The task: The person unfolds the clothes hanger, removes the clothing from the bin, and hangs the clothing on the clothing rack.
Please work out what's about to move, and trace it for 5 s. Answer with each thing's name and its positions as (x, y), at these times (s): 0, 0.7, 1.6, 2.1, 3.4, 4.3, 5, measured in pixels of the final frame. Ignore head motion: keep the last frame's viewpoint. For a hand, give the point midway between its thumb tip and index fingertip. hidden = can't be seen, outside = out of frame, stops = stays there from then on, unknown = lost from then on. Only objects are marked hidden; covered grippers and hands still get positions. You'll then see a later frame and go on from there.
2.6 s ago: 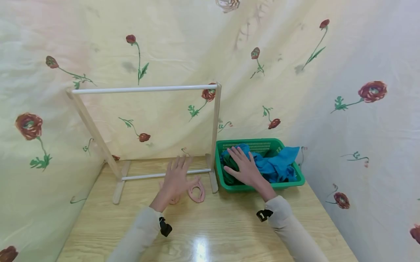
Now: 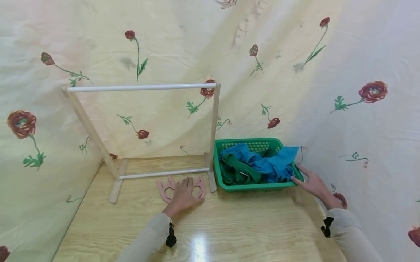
pink folding clothes hanger: (198, 189) (197, 187) (198, 186) (197, 184) (197, 184) (195, 179) (193, 161)
left hand: (204, 188) (202, 187) (203, 184) (203, 182) (202, 184) (202, 178) (201, 159)

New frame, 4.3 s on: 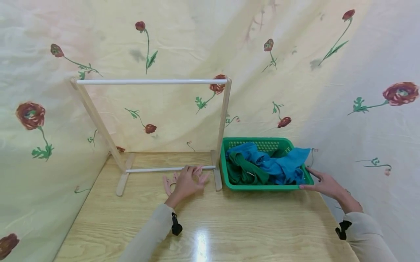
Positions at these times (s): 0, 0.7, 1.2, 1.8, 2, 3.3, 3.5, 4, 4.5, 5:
pink folding clothes hanger: (200, 177) (199, 159) (201, 153) (204, 152) (206, 152) (215, 156) (217, 158) (220, 160) (218, 158) (214, 155)
left hand: (208, 176) (208, 157) (211, 151) (213, 150) (215, 150) (223, 153) (222, 152) (219, 154) (216, 153) (213, 150)
right hand: (311, 177) (311, 178) (311, 178) (300, 164) (281, 154) (226, 161) (228, 161) (233, 158) (231, 155) (227, 153)

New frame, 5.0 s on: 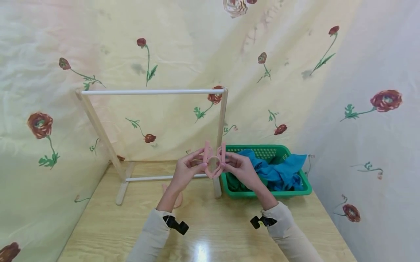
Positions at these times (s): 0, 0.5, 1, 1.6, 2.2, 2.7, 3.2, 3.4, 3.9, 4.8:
pink folding clothes hanger: (214, 162) (214, 162) (215, 163) (215, 162) (215, 163) (217, 163) (216, 160) (216, 157) (218, 154) (219, 153)
left hand: (212, 157) (213, 159) (214, 158) (212, 156) (204, 152) (202, 156) (199, 160) (198, 159) (200, 163) (206, 164)
right hand: (226, 159) (227, 160) (228, 160) (231, 157) (236, 154) (241, 153) (243, 151) (244, 148) (247, 147) (249, 149)

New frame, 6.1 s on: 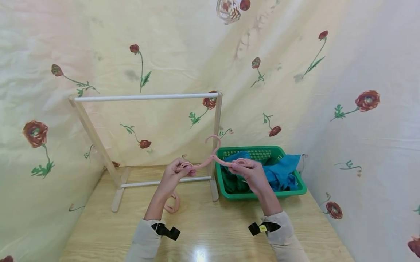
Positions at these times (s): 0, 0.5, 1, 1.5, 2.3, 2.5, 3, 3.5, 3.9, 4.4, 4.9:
pink folding clothes hanger: (213, 156) (211, 158) (210, 161) (211, 161) (211, 159) (210, 159) (210, 159) (207, 159) (205, 158) (205, 156) (204, 154)
left hand: (198, 167) (195, 168) (195, 170) (197, 170) (198, 170) (198, 170) (197, 169) (193, 168) (191, 166) stops
right hand: (239, 164) (234, 169) (233, 171) (234, 170) (236, 165) (237, 163) (239, 158) (246, 155) (250, 156) stops

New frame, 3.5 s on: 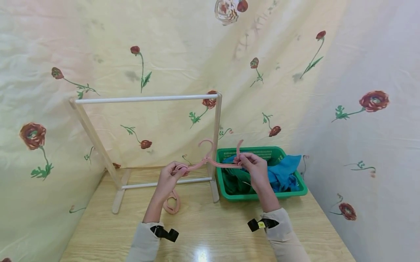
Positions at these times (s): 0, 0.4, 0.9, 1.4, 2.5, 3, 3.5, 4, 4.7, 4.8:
pink folding clothes hanger: (207, 159) (205, 158) (205, 156) (203, 154) (205, 151) (206, 155) (205, 158) (206, 158) stops
right hand: (246, 155) (250, 156) (251, 158) (252, 157) (255, 156) (257, 156) stops

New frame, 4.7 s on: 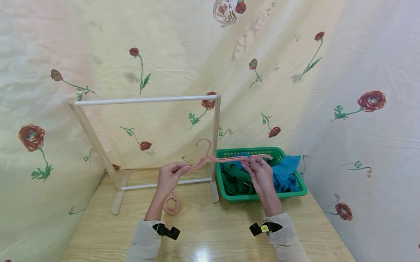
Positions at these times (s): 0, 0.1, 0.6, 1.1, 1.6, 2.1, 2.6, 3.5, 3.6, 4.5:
pink folding clothes hanger: (207, 156) (207, 156) (206, 154) (211, 151) (213, 148) stops
left hand: (196, 167) (196, 166) (187, 159) (179, 156) (182, 158) stops

